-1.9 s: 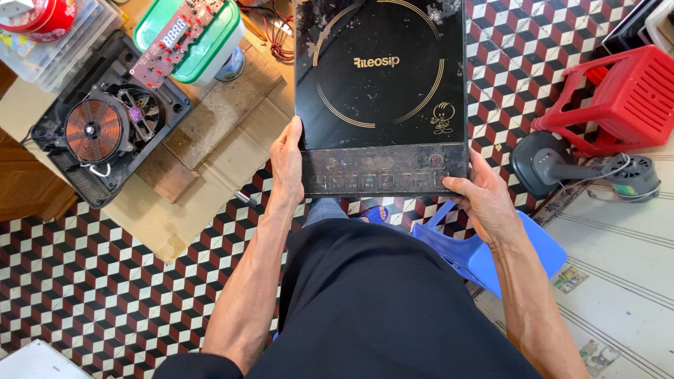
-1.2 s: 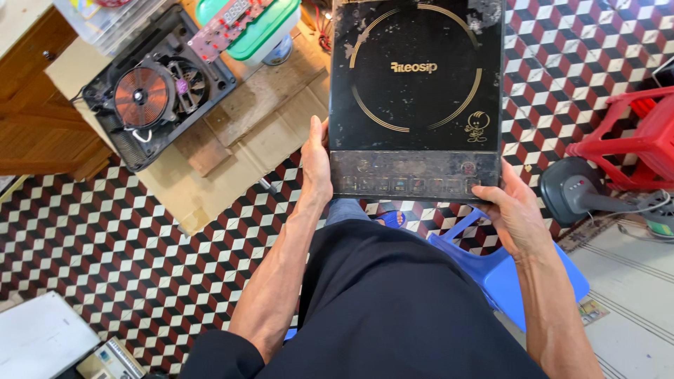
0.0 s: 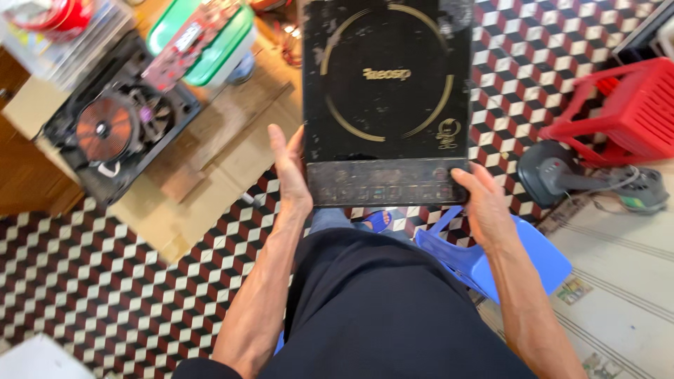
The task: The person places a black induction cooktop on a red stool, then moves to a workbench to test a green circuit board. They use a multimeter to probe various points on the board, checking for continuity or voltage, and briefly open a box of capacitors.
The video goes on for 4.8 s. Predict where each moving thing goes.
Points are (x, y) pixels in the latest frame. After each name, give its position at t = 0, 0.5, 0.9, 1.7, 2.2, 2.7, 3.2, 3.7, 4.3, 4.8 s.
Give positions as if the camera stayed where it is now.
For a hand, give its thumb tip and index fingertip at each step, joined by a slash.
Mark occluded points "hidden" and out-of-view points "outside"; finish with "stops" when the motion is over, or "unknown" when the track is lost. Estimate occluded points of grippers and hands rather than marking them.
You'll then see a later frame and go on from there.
black induction cooktop: (386, 93) (431, 85) (547, 54) outside outside outside outside outside outside hidden
left hand: (269, 131)/(317, 120) (326, 96)/(357, 100) (469, 40)/(455, 49) (629, 6)/(610, 15) outside outside outside outside outside outside
right hand: (457, 171)/(450, 159) (474, 168)/(477, 162) (566, 138)/(565, 143) outside outside outside outside outside outside outside

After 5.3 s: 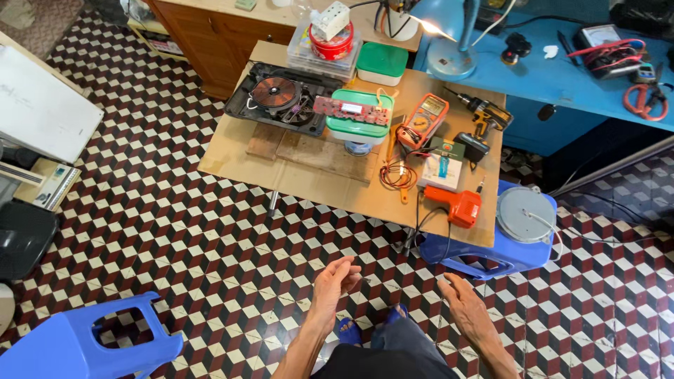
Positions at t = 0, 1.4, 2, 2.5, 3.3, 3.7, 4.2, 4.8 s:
long red and green circuit board: (352, 111) (312, 118) (309, 125) (311, 129) (309, 122) (315, 122) (314, 122) (303, 103)
left hand: (345, 264)/(352, 260) (318, 130)/(320, 108) (314, 127)/(315, 106) (314, 127)/(315, 106) (315, 127)/(317, 97) (331, 126)/(340, 104) (331, 123)/(343, 106) (305, 55)/(322, 62)
right hand: (443, 284)/(449, 276) (359, 137)/(362, 138) (343, 120)/(352, 122) (344, 123)/(353, 125) (364, 127)/(370, 132) (376, 148)/(381, 153) (369, 157)/(374, 161) (415, 180)/(416, 183)

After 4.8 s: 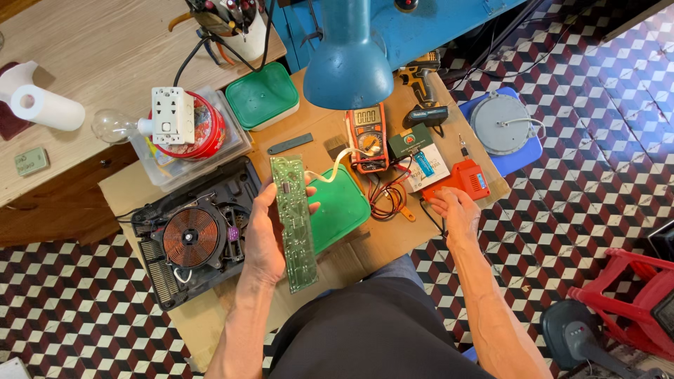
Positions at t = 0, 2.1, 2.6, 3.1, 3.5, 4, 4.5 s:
long red and green circuit board: (294, 222) hidden (307, 209) stops
black analog multimeter: hidden outside outside (629, 24) (528, 114) (479, 134) (471, 118)
red test probe: hidden outside outside (557, 74) (555, 170) (511, 313) (557, 335)
black test probe: hidden outside outside (536, 114) (492, 221) (508, 221) (535, 267)
right hand: (447, 191)/(442, 188) outside outside (566, 72)/outside (587, 135)/(504, 126) (549, 251)/(521, 245) (556, 277)/(533, 285)

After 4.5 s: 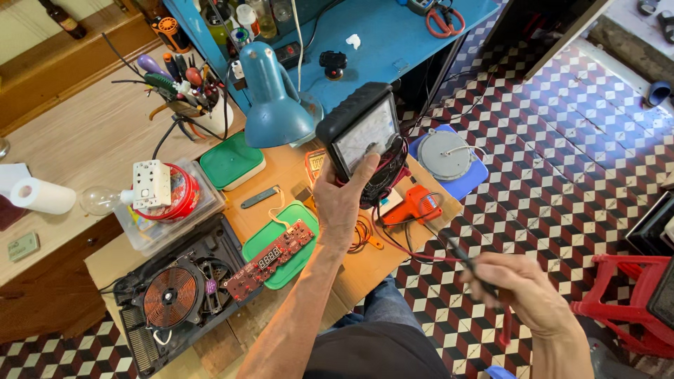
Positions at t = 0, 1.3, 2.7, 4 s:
black analog multimeter: (365, 145) (193, 330) (231, 349) outside
red test probe: (505, 326) hidden (405, 296) (324, 377)
black test probe: (470, 264) hidden hidden outside
left hand: (371, 159)/(359, 147) (203, 336)/(211, 305) (238, 349)/(253, 345) (269, 360)/(314, 361)
right hand: (484, 268)/(470, 281) (435, 278)/(433, 280) (421, 277)/(426, 272) outside/(340, 374)

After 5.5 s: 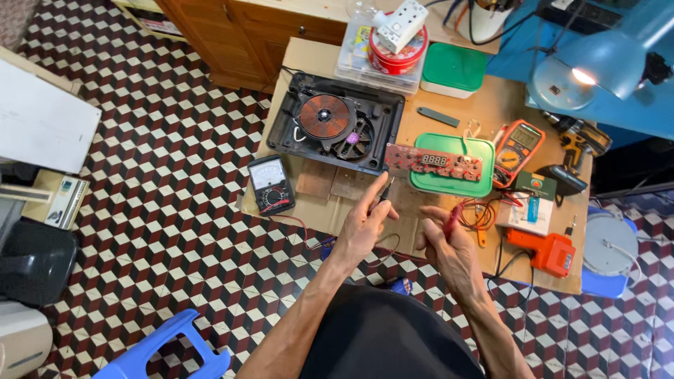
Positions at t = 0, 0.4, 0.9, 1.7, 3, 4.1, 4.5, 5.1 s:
long red and green circuit board: (433, 162) (433, 162) (433, 162) (434, 154) (425, 174) (412, 198) (427, 195) (432, 192)
red test probe: (452, 221) (409, 209) (415, 223) (519, 243) (475, 170) (449, 186) (465, 185) (470, 180)
black test probe: (383, 196) (384, 219) (384, 230) (493, 251) (456, 179) (433, 190) (448, 190) (454, 189)
left hand: (385, 204)/(386, 179) (389, 205)/(400, 196) (390, 209)/(397, 208) (456, 181)/(458, 157) (427, 127)/(442, 135) (420, 155)/(422, 158) (440, 154)/(441, 160) (445, 150)/(449, 156)
right hand: (429, 218)/(419, 207) (416, 220)/(409, 198) (415, 229)/(408, 220) (502, 233)/(492, 223) (457, 157)/(452, 145) (433, 175)/(428, 165) (450, 174)/(446, 164) (457, 168)/(452, 158)

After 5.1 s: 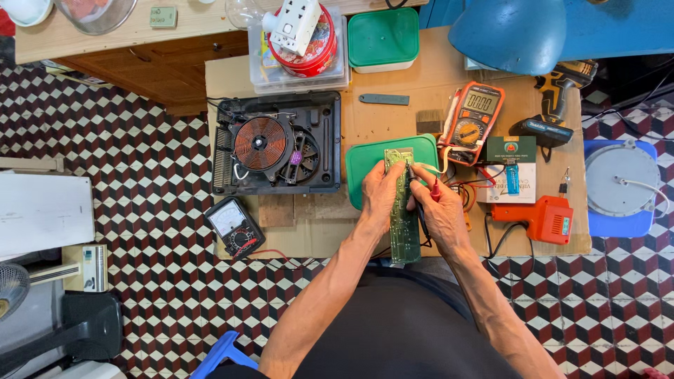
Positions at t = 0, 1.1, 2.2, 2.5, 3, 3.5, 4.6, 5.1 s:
long red and green circuit board: (402, 206) (400, 206) (404, 197) (412, 185) (409, 176) stops
red test probe: (435, 192) (435, 191) (442, 192) (450, 183) (445, 180) (445, 177) (446, 177) (450, 171)
black test probe: (419, 206) (417, 206) (422, 201) (430, 191) (426, 182) stops
left hand: (400, 162)/(407, 165) (399, 162)/(403, 165) (412, 155)/(415, 161) (420, 143)/(424, 148) (415, 138)/(419, 143) stops
right hand: (415, 184)/(411, 167) (413, 184)/(410, 168) (422, 180)/(421, 161) (431, 170)/(429, 152) (425, 166)/(424, 151) (424, 166)/(423, 150) (426, 166)/(423, 151) (429, 160)/(423, 150)

